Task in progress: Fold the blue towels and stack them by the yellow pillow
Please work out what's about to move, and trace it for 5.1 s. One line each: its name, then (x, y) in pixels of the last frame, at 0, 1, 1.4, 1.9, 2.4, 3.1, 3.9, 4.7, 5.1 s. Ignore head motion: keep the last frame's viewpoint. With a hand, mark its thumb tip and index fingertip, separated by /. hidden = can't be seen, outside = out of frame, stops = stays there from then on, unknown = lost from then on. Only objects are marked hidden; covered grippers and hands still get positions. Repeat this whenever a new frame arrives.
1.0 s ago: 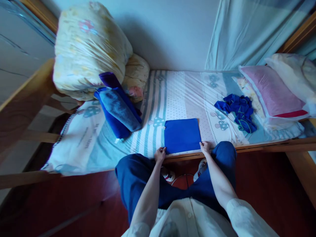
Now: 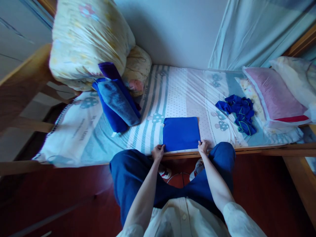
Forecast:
left hand: (163, 144)/(162, 146) (165, 149)/(170, 144) (162, 152)/(168, 147) (165, 143)/(164, 143) (162, 145)/(162, 145) (162, 146)/(162, 146) (168, 151)/(171, 143) (164, 153)/(170, 147) (162, 153)/(167, 146)
right hand: (199, 141)/(199, 141) (198, 145)/(193, 143) (200, 147)/(195, 145) (197, 140)/(198, 140) (198, 140)/(199, 144) (198, 141)/(198, 143) (193, 148)/(191, 142) (197, 147)/(193, 145) (198, 148)/(194, 144)

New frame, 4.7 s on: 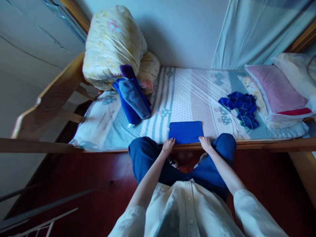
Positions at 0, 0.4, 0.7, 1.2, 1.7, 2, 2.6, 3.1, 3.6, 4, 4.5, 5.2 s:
left hand: (171, 144)/(176, 139) (169, 143)/(174, 138) (171, 137)/(170, 134) (168, 137)/(168, 138) (168, 137)/(168, 138) (169, 137)/(168, 138) (177, 141)/(178, 134) (173, 139)/(177, 133) (170, 145)/(177, 139) (170, 137)/(170, 133) (168, 133)/(167, 135) (172, 134)/(170, 130)
right hand: (201, 140)/(197, 138) (201, 141)/(198, 137) (199, 135)/(199, 133) (200, 135)/(202, 137) (200, 135)/(202, 137) (200, 135)/(202, 137) (197, 139)/(195, 133) (199, 137)/(195, 132) (200, 142)/(196, 138) (199, 135)/(199, 132) (199, 131)/(203, 133) (201, 131)/(200, 128)

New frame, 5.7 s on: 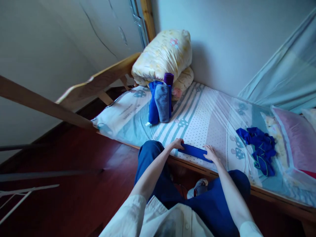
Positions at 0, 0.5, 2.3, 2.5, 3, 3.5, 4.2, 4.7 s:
blue towel: (195, 152) (186, 142) (153, 106) (153, 106) (160, 111) stops
blue towel: (255, 140) (255, 140) (255, 140) (255, 140) (255, 140) (255, 140) (248, 137) (270, 146)
left hand: (183, 148)/(183, 144) (180, 132)/(180, 125) (161, 120)/(148, 111) (162, 123)/(150, 111) (193, 161)/(195, 148) (190, 160)/(194, 148) (188, 159)/(192, 147) (181, 170)/(187, 165)
right hand: (204, 154)/(201, 145) (178, 139)/(180, 134) (153, 116)/(166, 106) (164, 127)/(176, 118) (231, 153)/(235, 150) (240, 146)/(244, 144) (226, 136)/(228, 130) (291, 144)/(285, 139)

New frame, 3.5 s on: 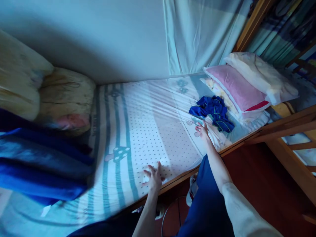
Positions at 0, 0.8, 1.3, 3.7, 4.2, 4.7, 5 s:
blue towel: (208, 107) (198, 113) (216, 112) hidden (131, 219) (144, 151) (151, 153)
left hand: (163, 177)/(159, 163) (162, 177)/(157, 162) (160, 198)/(163, 185) unknown
right hand: (198, 126)/(201, 120) (178, 128)/(176, 120) (227, 103)/(222, 98) (238, 144)/(230, 141) (236, 126)/(232, 125) (222, 117)/(217, 115) (214, 130)/(209, 127)

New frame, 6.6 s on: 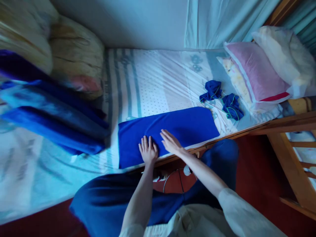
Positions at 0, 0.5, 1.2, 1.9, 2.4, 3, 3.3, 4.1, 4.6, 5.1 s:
left hand: (154, 144)/(150, 136) (152, 146)/(149, 137) (152, 146)/(149, 137) (152, 144)/(149, 136) (154, 143)/(150, 134) (126, 147)/(127, 138) (149, 135)/(149, 126) (161, 135)/(157, 127) stops
right hand: (162, 140)/(158, 132) (166, 137)/(164, 129) (205, 124)/(206, 117) (170, 133)/(174, 124) (166, 136)/(166, 127) (165, 136)/(166, 126) (165, 135)/(166, 126) (165, 136)/(166, 128) (211, 107)/(211, 107) (205, 105)/(206, 107)

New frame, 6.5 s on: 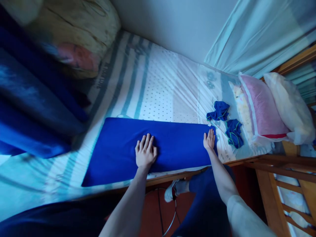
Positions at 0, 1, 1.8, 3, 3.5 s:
blue towel: (156, 147) (156, 147) (161, 147) (171, 145) (183, 137)
left hand: (154, 146)/(154, 135) (161, 178)/(170, 169) (176, 129)/(179, 125) (178, 124)/(177, 125) (165, 120)/(157, 114)
right hand: (206, 133)/(210, 129) (171, 171)/(166, 172) (177, 165)/(172, 170) (201, 192)/(194, 190) (264, 177)/(244, 164)

